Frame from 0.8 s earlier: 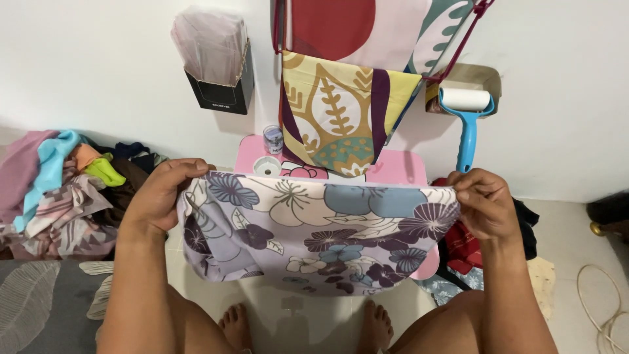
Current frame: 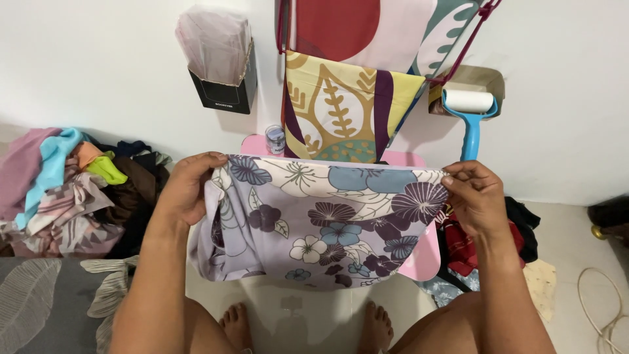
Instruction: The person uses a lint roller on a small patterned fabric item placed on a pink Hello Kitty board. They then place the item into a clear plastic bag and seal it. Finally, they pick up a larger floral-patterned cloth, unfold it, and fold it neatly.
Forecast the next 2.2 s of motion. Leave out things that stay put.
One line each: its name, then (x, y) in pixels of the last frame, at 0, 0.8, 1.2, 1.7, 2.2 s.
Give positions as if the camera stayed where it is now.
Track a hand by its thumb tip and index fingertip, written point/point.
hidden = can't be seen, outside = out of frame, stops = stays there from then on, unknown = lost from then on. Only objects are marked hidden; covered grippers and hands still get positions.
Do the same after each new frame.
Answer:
lavender floral-patterned cloth: (316, 220) (320, 217) (316, 222) (306, 224) (295, 237)
left hand: (221, 159)/(225, 159) (230, 176)/(235, 162) (229, 172)/(224, 161) (232, 171)/(232, 163) (303, 194)/(294, 191)
right hand: (445, 182)/(450, 170) (451, 161)/(458, 154) (451, 161)/(456, 151) (408, 175)/(412, 163) (347, 210)/(347, 199)

